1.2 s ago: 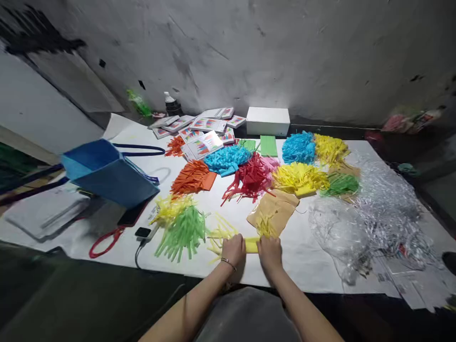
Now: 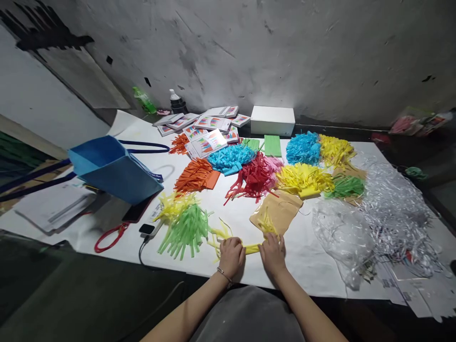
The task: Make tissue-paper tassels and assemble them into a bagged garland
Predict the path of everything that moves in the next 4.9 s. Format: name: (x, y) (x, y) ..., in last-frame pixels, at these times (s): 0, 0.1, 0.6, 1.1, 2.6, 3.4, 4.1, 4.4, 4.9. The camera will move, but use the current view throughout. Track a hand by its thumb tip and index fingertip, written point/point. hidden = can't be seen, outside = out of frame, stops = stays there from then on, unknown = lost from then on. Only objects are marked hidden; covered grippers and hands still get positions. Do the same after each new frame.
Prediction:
yellow tissue-paper tassel: (252, 249) (252, 248) (251, 249) (255, 250) (256, 252) (293, 269) (342, 284) (345, 289) (343, 289)
left hand: (244, 248)/(244, 250) (244, 246)/(244, 248) (249, 252)/(250, 253) (246, 247)/(247, 249) (253, 254)/(254, 258) (303, 255)/(294, 258) (340, 243)/(336, 248) (329, 239)/(330, 243) (329, 233)/(327, 235)
right hand: (260, 245)/(261, 247) (261, 242)/(261, 242) (253, 252)/(253, 249) (265, 246)/(264, 248) (263, 249)/(261, 253) (301, 255)/(296, 251) (352, 270)/(348, 279) (352, 276)/(348, 285) (350, 274)/(346, 283)

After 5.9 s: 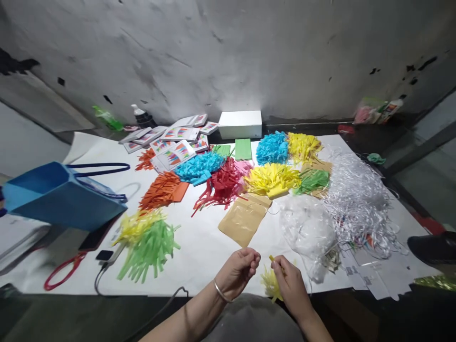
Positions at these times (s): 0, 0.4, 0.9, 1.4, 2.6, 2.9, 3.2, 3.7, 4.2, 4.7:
yellow tissue-paper tassel: (271, 280) (241, 286) (236, 285) (244, 295) (226, 284) (221, 267) (215, 282) (144, 229) stops
left hand: (257, 253)/(257, 258) (220, 264)/(225, 268) (215, 278)/(215, 284) (222, 273)/(224, 279) (201, 279)/(201, 285) (195, 282)/(195, 289) (192, 281)/(196, 286) (197, 240)/(196, 231) (250, 201)/(253, 199) (236, 185)/(239, 178)
right hand: (274, 262)/(272, 273) (230, 276)/(229, 285) (222, 282)/(224, 296) (227, 280)/(227, 291) (208, 286)/(208, 290) (203, 288)/(202, 294) (201, 292)/(202, 290) (306, 263)/(302, 255) unknown

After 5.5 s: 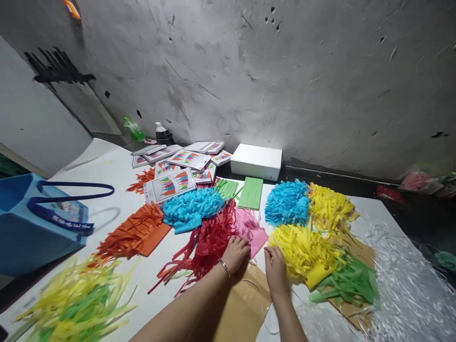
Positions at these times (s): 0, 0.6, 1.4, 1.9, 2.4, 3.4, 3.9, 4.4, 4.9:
stack of pink fringed tissue: (250, 231) (247, 238) (248, 248) (249, 245) (252, 262) outside outside outside (205, 269)
left hand: (250, 254)/(251, 254) (249, 245)/(252, 246) (234, 264)/(237, 260) (248, 257)/(247, 255) (257, 263)/(254, 262) outside outside outside (182, 252)/(189, 245)
right hand: (267, 252)/(262, 251) (262, 262)/(260, 252) (256, 259)/(251, 258) (255, 261)/(251, 258) (264, 268)/(258, 267) outside outside outside outside

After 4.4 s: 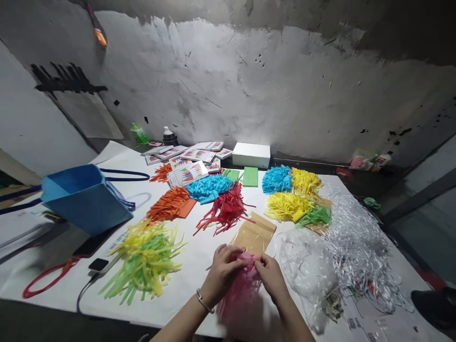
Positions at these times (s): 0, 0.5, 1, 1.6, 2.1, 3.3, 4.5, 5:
stack of pink fringed tissue: (242, 280) (231, 208) (257, 205) stops
pink fringed tissue sheet: hidden (289, 286) (281, 280) (246, 286) (259, 284) (235, 282) stops
left hand: (241, 264)/(248, 264) (225, 188)/(226, 189) (276, 254)/(277, 240) (251, 265)/(249, 261) (252, 286)/(263, 292) (228, 303)/(234, 302) (232, 309)/(232, 307) (232, 303)/(232, 307)
right hand: (257, 261)/(254, 266) (313, 305)/(314, 305) (294, 286)/(289, 284) (267, 283)/(256, 267) (284, 277)/(279, 259) (243, 305)/(244, 288) (247, 305)/(248, 310) (244, 304)/(245, 305)

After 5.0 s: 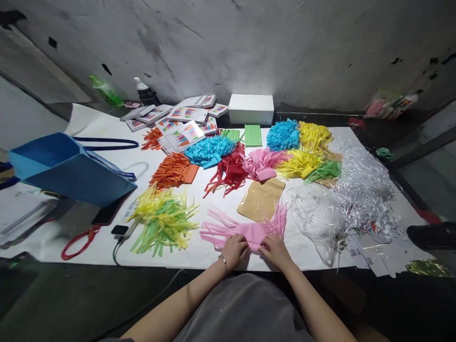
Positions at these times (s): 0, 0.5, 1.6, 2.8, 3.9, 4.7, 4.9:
left hand: (248, 247)/(249, 249) (248, 248)/(249, 248) (247, 236)/(250, 235) (244, 233)/(246, 233) (246, 231)/(247, 230) (245, 233)/(246, 236) (246, 233)/(246, 236)
right hand: (259, 247)/(261, 247) (256, 245)/(253, 244) (252, 238)/(251, 235) (250, 233)/(250, 234) (253, 232)/(253, 234) (259, 234)/(257, 236) (260, 233)/(259, 234)

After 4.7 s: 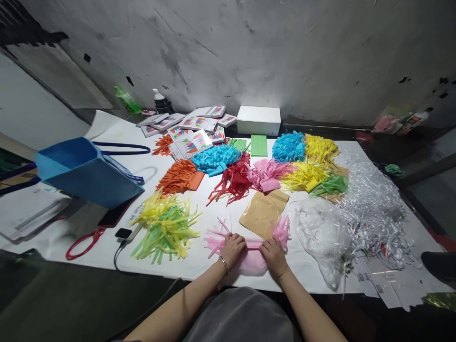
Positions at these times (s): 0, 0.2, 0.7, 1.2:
left hand: (246, 246)/(247, 249) (247, 246)/(247, 248) (252, 244)/(251, 249) (255, 261)/(255, 253)
right hand: (260, 247)/(259, 250) (262, 247)/(260, 248) (258, 246)/(256, 247) (274, 228)/(272, 230)

